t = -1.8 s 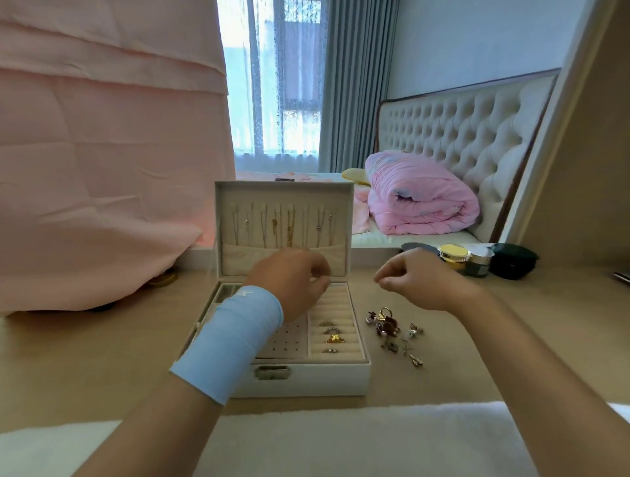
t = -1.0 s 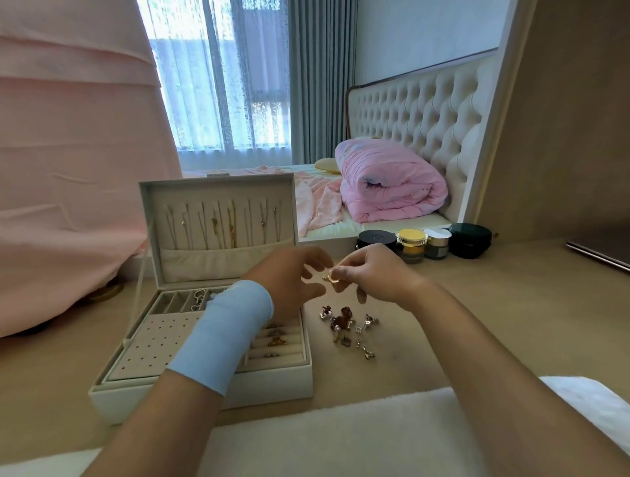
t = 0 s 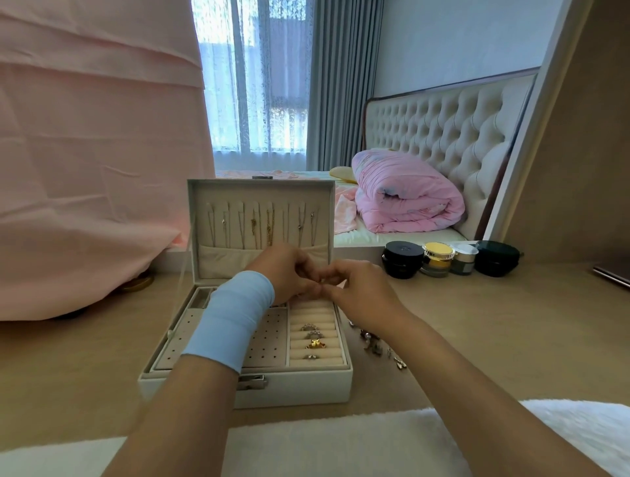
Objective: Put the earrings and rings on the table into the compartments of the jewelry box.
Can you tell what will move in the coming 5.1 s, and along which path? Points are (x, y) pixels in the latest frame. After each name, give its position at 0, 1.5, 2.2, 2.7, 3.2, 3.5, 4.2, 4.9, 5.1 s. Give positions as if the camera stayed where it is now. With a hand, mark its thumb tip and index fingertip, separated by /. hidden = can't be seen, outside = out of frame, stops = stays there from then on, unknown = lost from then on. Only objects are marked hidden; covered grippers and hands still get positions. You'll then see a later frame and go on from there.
red hook earring: (374, 323) (374, 323) (360, 301) (357, 275) (350, 270) (298, 264) (198, 261) hidden hidden
red hook earring: (370, 331) (370, 331) (370, 331) (368, 335) (363, 326) (339, 291) (217, 269) hidden hidden
left hand: (322, 288)/(319, 282) (359, 294)/(366, 295) (376, 297)/(375, 279) (358, 278)/(362, 274) (351, 275)/(355, 270) (298, 270)/(304, 263) (193, 264)/(197, 261) (204, 265)/(205, 256) (203, 272)/(204, 264)
right hand: (313, 288)/(313, 276) (379, 319)/(364, 316) (364, 285)/(365, 285) (367, 329)/(362, 322) (359, 322)/(362, 323) (343, 285)/(335, 290) (210, 267)/(214, 270) (204, 257)/(200, 260) (202, 264)/(200, 261)

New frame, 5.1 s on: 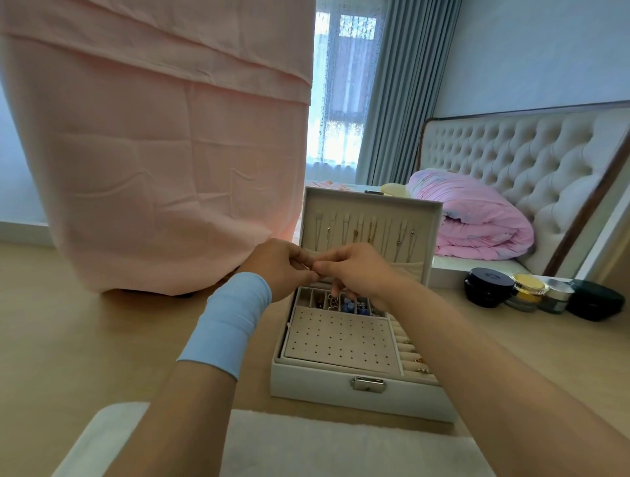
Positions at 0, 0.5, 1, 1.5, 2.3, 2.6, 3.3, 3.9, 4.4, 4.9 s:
square stud earring: hidden hidden hidden hidden (491, 367) (487, 368) hidden hidden hidden (358, 337)
left hand: (319, 274)/(322, 266) (310, 261)/(309, 261) (412, 301)/(414, 297) (485, 340)/(484, 333) (485, 316)/(481, 317) (458, 302)/(463, 306) (377, 311)/(384, 309) (349, 327)/(353, 321) (350, 330)/(360, 317) (355, 297)/(360, 293)
right hand: (316, 266)/(312, 263) (305, 278)/(300, 278) (460, 308)/(450, 307) (494, 367)/(482, 357) (483, 322)/(475, 337) (486, 371)/(477, 362) (436, 320)/(423, 317) (413, 318)/(401, 315) (410, 329)/(405, 329) (359, 297)/(358, 294)

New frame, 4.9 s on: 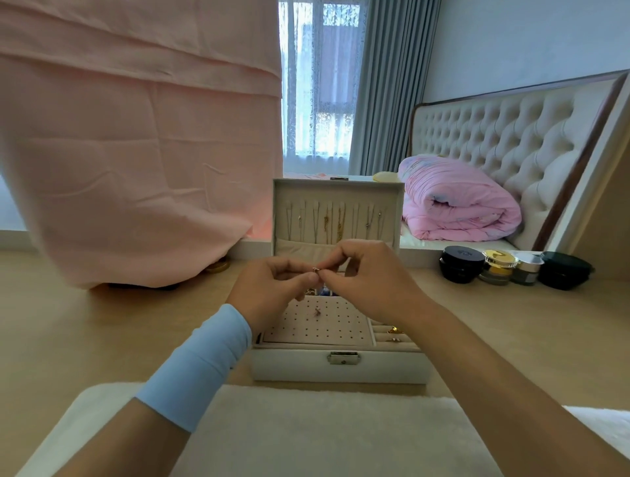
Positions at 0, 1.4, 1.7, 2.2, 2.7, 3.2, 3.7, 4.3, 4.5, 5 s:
square stud earring: (316, 270) hidden hidden hidden (278, 302) stops
square stud earring: (318, 312) hidden hidden (266, 270) (279, 279) hidden hidden hidden hidden (274, 318)
left hand: (316, 276)/(320, 272) (264, 258)/(269, 248) (257, 263)/(262, 253) (269, 275)/(270, 259) (284, 279)/(277, 257) (277, 293)/(282, 289) (279, 292)/(280, 293) (270, 280)/(277, 274) (287, 273)/(294, 268) (436, 285)/(438, 286)
right hand: (319, 275)/(317, 272) (297, 283)/(298, 284) (275, 288)/(278, 288) (277, 295)/(272, 295) (279, 278)/(275, 273) (272, 311)/(265, 306) (270, 310)/(265, 305) (272, 308)/(269, 308) (326, 273)/(322, 277) (454, 313)/(441, 307)

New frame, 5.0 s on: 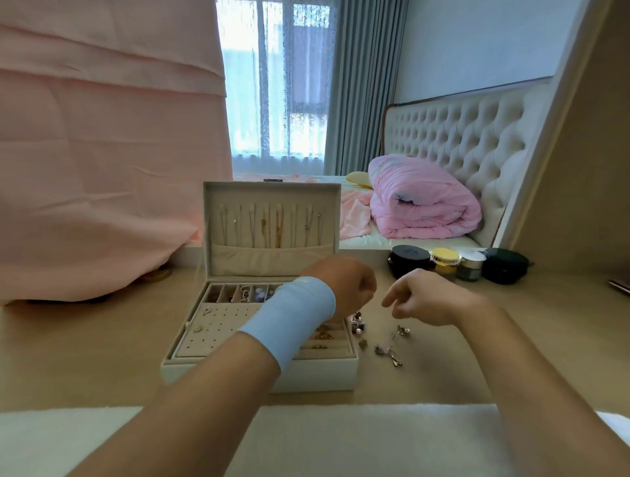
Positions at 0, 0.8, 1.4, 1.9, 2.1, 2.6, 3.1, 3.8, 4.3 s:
silver stud earring: (406, 332) hidden hidden hidden hidden hidden hidden (197, 284) (206, 320)
left hand: (371, 288)/(375, 288) (402, 313)/(398, 292) (380, 287)/(379, 286) (345, 281)/(349, 279) (291, 287)/(298, 282) (227, 302)/(228, 292) (226, 303)/(215, 292) (200, 287)/(203, 294) (201, 323)/(201, 324)
right hand: (394, 314)/(381, 309) (395, 307)/(391, 304) (391, 319)/(395, 322) (382, 320)/(380, 322) (336, 297)/(335, 297) (255, 320)/(248, 315) (210, 289)/(214, 297) (199, 286)/(199, 286) (211, 319)/(201, 311)

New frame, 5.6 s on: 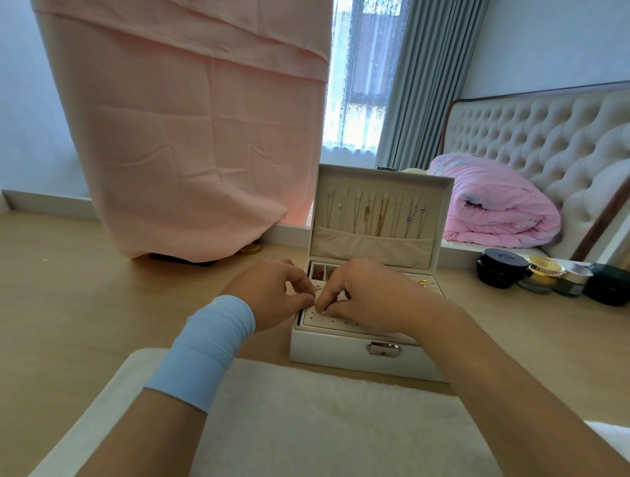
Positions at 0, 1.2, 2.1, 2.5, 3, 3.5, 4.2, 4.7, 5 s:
silver stud earring: hidden (330, 260) (326, 278) (324, 285) (325, 292) stops
dark red bead earring: (368, 304) (368, 304) (368, 304) (368, 304) (368, 304) (364, 303) (330, 252) (333, 254) (336, 254)
left hand: (317, 296)/(318, 298) (326, 257)/(330, 252) (317, 270)/(325, 269) (314, 281)/(326, 280) (307, 273)/(322, 273) (321, 282)/(337, 277) (330, 258)/(329, 249) (327, 252)/(328, 241) (333, 251)/(337, 255)
right hand: (321, 308)/(310, 309) (333, 259)/(328, 262) (329, 268)/(325, 266) (324, 277)/(324, 279) (339, 273)/(327, 276) (363, 303)/(354, 299) (334, 256)/(327, 257) (337, 252)/(329, 257) (340, 249)/(335, 248)

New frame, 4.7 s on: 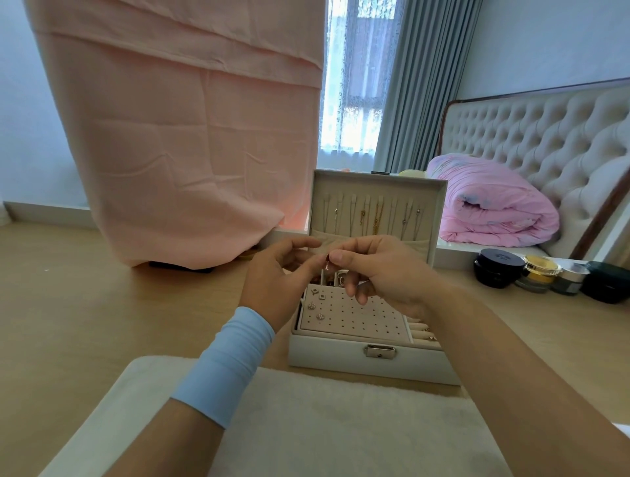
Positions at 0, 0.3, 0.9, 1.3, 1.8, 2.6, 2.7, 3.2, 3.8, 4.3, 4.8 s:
dark red bead earring: (328, 259) (331, 258) (340, 274) (345, 282) (351, 292) (352, 293) (352, 293) (353, 293) (353, 293) hidden hidden
dark red bead earring: hidden hidden hidden hidden hidden (456, 315) (456, 315) (450, 315) (461, 279) (440, 287) (410, 313)
left hand: (322, 257)/(323, 246) (328, 255)/(332, 260) (333, 281)/(343, 276) (333, 285)/(342, 285) (337, 284)/(347, 279) (384, 277)/(393, 271) (420, 280)/(426, 273) (458, 295)/(463, 295) (463, 278)/(459, 276) (439, 283)/(441, 279) (411, 306)/(413, 292)
right hand: (332, 257)/(325, 261) (335, 254)/(330, 252) (353, 277)/(344, 274) (350, 281)/(347, 278) (354, 288)/(348, 290) (435, 276)/(426, 274) (459, 292)/(449, 290) (456, 315)/(444, 309) (464, 276)/(454, 288) (445, 302)/(440, 307) (420, 265)/(419, 277)

